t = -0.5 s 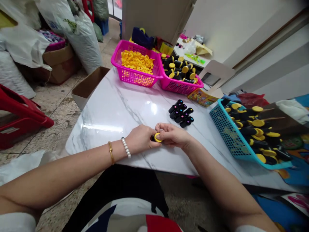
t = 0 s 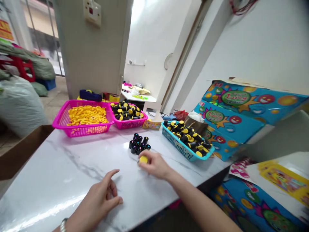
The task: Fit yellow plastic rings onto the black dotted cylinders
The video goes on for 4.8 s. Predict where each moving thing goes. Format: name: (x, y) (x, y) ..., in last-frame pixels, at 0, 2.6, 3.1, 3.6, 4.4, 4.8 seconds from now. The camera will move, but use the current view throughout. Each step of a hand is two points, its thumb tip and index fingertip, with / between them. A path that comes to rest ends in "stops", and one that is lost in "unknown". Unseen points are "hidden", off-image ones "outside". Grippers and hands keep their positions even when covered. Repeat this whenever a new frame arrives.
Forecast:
handful of yellow plastic rings: hidden hidden hidden (90, 121) (90, 120) (97, 104)
left hand: (119, 197)/(119, 173) (131, 183)/(126, 182) unknown
right hand: (139, 165)/(138, 160) (102, 113)/(102, 111) unknown

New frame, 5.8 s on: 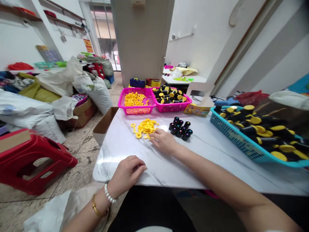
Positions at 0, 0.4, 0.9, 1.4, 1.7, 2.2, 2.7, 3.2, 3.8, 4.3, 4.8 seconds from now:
yellow plastic ring with tab: hidden (169, 154) (191, 170) (185, 162) (184, 156) (169, 152) (171, 151) (171, 153) (172, 156) (170, 153) (158, 95)
black dotted cylinder: hidden hidden (175, 133) (173, 132) (167, 152) (165, 152) (168, 152) (168, 154) (169, 158) (167, 155) (159, 98)
left hand: (144, 166)/(145, 168) (165, 141)/(164, 138) (170, 135)/(171, 135) (177, 138)/(175, 133) (170, 157)/(171, 152) (174, 157)/(171, 155) (172, 147)/(170, 155) (175, 159)/(172, 157) (175, 161)/(171, 160) (169, 163)/(171, 158) (147, 133)/(144, 132)
right hand: (150, 139)/(150, 137) (172, 156)/(170, 155) (193, 170)/(185, 164) (185, 161)/(185, 161) (183, 155)/(186, 155) (169, 148)/(174, 149) (170, 147)/(174, 149) (174, 142)/(174, 149) (169, 150)/(172, 153) (171, 159)/(169, 153) (155, 100)/(159, 101)

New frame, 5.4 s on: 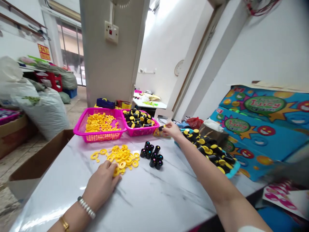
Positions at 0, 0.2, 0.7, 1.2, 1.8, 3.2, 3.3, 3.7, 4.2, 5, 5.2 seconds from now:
yellow plastic ring with tab: (164, 127) (163, 117) hidden hidden hidden hidden hidden hidden hidden hidden hidden
black dotted cylinder: (161, 128) (160, 117) hidden hidden hidden hidden hidden hidden hidden hidden hidden
yellow plastic ring with tab: hidden (117, 172) (137, 188) (159, 193) (161, 201) (141, 186) (143, 193) (145, 194) (144, 196) (156, 174) (183, 132)
black dotted cylinder: hidden hidden (142, 154) (144, 153) (143, 191) (136, 190) (138, 199) (140, 202) (138, 201) (151, 177) (179, 133)
left hand: (119, 174)/(119, 170) (120, 173)/(121, 169) (141, 194)/(135, 184) (147, 155)/(143, 148) (143, 199)/(142, 188) (147, 197)/(142, 197) (146, 194)/(143, 196) (148, 194)/(144, 193) (147, 203)/(146, 202) (144, 209)/(143, 195) (143, 204)/(143, 194)
right hand: (161, 128)/(165, 126) (160, 120)/(164, 119) (136, 204)/(135, 194) (158, 194)/(155, 201) (156, 213)/(157, 206) (141, 189)/(147, 187) (141, 189)/(147, 187) (141, 188)/(147, 188) (141, 195)/(146, 191) (152, 177)/(152, 172) (180, 133)/(181, 132)

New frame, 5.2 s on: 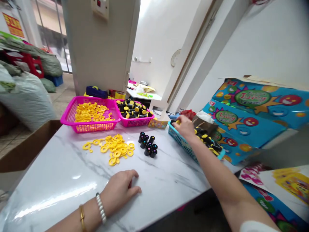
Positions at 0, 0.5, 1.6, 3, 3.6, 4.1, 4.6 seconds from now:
yellow plastic ring with tab: hidden (131, 152) (166, 180) (145, 180) (146, 178) (146, 178) (169, 147)
black dotted cylinder: hidden hidden (143, 169) (142, 183) (143, 182) (143, 182) (165, 146)
left hand: (139, 188)/(138, 179) (142, 204)/(135, 204) (148, 173)/(144, 166) (148, 177)/(146, 176) (145, 185)/(146, 180) (145, 187)/(145, 183) (134, 177)/(133, 163)
right hand: (175, 123)/(177, 121) (134, 152)/(136, 152) (168, 179)/(162, 178) (145, 174)/(147, 174) (144, 177)/(147, 174) (142, 179)/(146, 175) (168, 150)/(167, 144)

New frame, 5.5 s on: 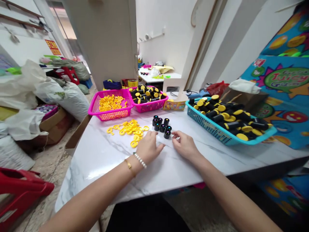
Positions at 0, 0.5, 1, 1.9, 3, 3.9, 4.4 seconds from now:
yellow plastic ring with tab: hidden hidden (150, 152) (145, 161) (146, 161) (149, 162) (156, 150)
black dotted cylinder: (167, 134) (146, 162) (144, 162) (144, 164) (143, 162) (145, 163) (152, 153)
left hand: (162, 144)/(158, 135) (148, 168)/(148, 161) (147, 168)/(145, 164) (149, 168)/(146, 164) (148, 167)/(147, 161) (149, 170)/(148, 165) (145, 168)/(144, 166)
right hand: (175, 138)/(171, 133) (154, 142)/(152, 143) (149, 151)/(150, 148) (142, 156)/(147, 156) (150, 151)/(149, 151) (143, 159)/(144, 156) (155, 152)/(157, 147)

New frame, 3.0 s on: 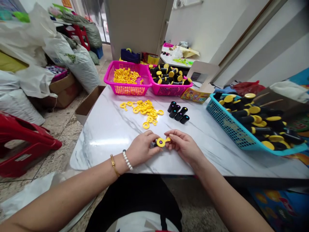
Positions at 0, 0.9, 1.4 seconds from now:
yellow plastic ring with tab: (161, 142) (163, 143) (174, 135)
black dotted cylinder: (158, 142) (159, 144) (170, 136)
left hand: (162, 148)/(161, 142) (162, 151)/(161, 146) (158, 148)/(157, 146)
right hand: (168, 134)/(165, 133) (161, 139)/(159, 137) (173, 136)/(175, 132)

